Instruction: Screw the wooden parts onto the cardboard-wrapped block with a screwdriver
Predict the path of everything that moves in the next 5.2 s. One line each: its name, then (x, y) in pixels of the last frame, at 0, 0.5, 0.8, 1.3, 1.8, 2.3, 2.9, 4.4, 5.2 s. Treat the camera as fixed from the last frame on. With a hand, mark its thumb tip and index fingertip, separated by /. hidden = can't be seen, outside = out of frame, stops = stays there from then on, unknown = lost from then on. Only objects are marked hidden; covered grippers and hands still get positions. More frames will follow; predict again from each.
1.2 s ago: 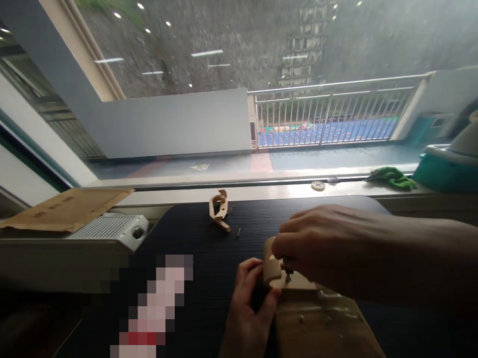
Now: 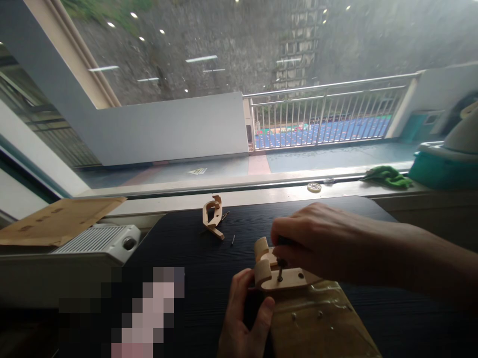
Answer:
right hand: (281, 249)/(292, 256) (288, 254)/(302, 263) (280, 256)/(292, 261) (277, 247)/(293, 253) (287, 254)/(303, 265) (296, 258)/(309, 269) (287, 253)/(299, 261) (292, 256)/(305, 268) (290, 256)/(295, 266)

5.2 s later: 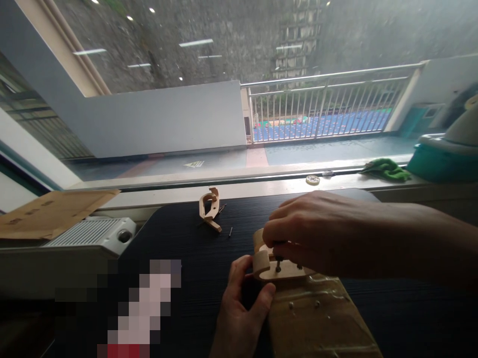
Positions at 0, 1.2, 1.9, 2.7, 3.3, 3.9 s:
right hand: (288, 247)/(294, 257) (269, 246)/(288, 245) (285, 245)/(295, 248) (301, 253)/(300, 262) (295, 252)/(301, 258) (282, 246)/(300, 252)

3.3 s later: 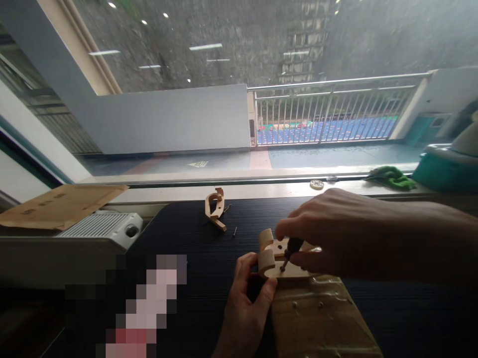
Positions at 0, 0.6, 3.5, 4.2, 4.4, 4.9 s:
right hand: (302, 251)/(307, 257) (289, 246)/(306, 252) unknown

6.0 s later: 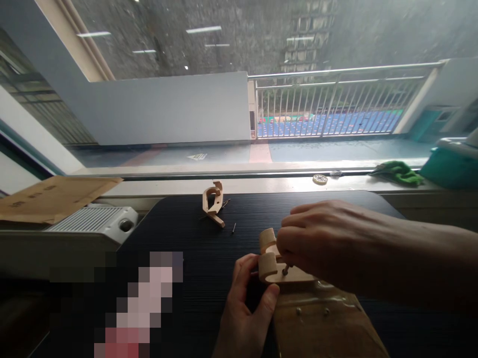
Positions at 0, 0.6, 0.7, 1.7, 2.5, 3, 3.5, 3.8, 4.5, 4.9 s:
black-handled screwdriver: (288, 265) (285, 271) (286, 270) (288, 269) (290, 262) (291, 257) (288, 267) (297, 254) (379, 312) (323, 275)
cardboard-wrapped block with wooden hooks: (316, 308) (318, 310) (316, 310) (318, 311) (318, 312) (318, 311) (316, 309) (317, 311) (315, 309) (328, 286)
left hand: (272, 282)/(264, 259) (272, 281)/(265, 259) (272, 281)/(265, 258) (273, 283)/(267, 260) (272, 281)/(267, 260) (271, 282)/(266, 260) (272, 283)/(268, 261) (275, 292)/(263, 262) (269, 270)/(273, 233) (276, 220)/(281, 238)
right hand: (306, 255)/(313, 272) (312, 273)/(300, 281) (314, 271)/(300, 282) (312, 265)/(313, 276) unknown

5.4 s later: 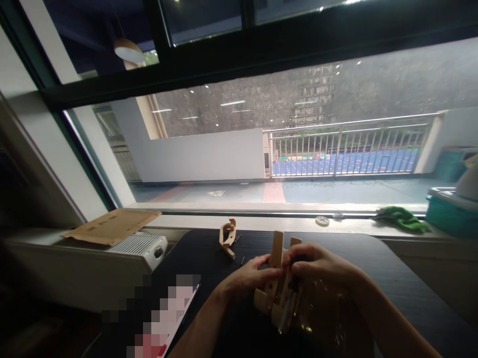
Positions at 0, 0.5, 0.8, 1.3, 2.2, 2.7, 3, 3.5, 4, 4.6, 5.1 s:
black-handled screwdriver: (291, 288) (283, 228) (284, 265) (284, 268) (286, 270) (280, 265) (285, 269) (283, 264) (289, 265) (281, 263) (282, 262)
cardboard-wrapped block with wooden hooks: (308, 301) (266, 230) (267, 236) (269, 236) (266, 235) (265, 235) (265, 234) (264, 235) stops
left hand: (282, 275)/(283, 259) (252, 233)/(237, 225) (253, 241)/(237, 230) (257, 242)/(242, 231) (263, 249)/(245, 233) (264, 250)/(245, 236) (265, 250)/(246, 236) (263, 248)/(245, 237) (264, 249)/(246, 235) (261, 246)/(243, 232) (260, 246)/(239, 229)
right hand: (288, 269)/(280, 270) (289, 226)/(284, 229) (285, 266)/(278, 257) (287, 270)/(278, 260) (284, 271)/(279, 265) (292, 278)/(278, 264) (283, 272)/(277, 264) (291, 270)/(282, 262) stops

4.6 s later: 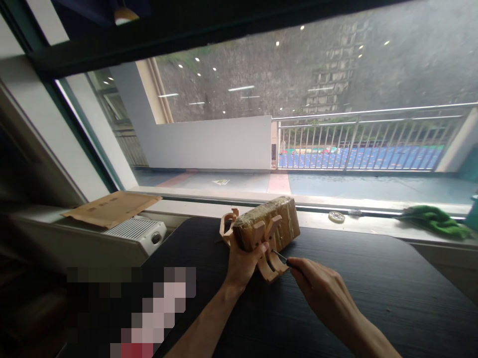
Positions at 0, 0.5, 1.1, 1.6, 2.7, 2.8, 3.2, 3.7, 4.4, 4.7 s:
black-handled screwdriver: (290, 264) (291, 262) (294, 266) (296, 267) (296, 267) (294, 266) (299, 267) (295, 262) (299, 266) (295, 265)
right hand: (297, 269)/(289, 264) (299, 270)/(292, 262) (294, 270)/(291, 267) (294, 269)/(291, 268) (296, 271)/(294, 269) (298, 272)/(295, 269) (296, 268)/(298, 282) (302, 267)/(294, 262) stops

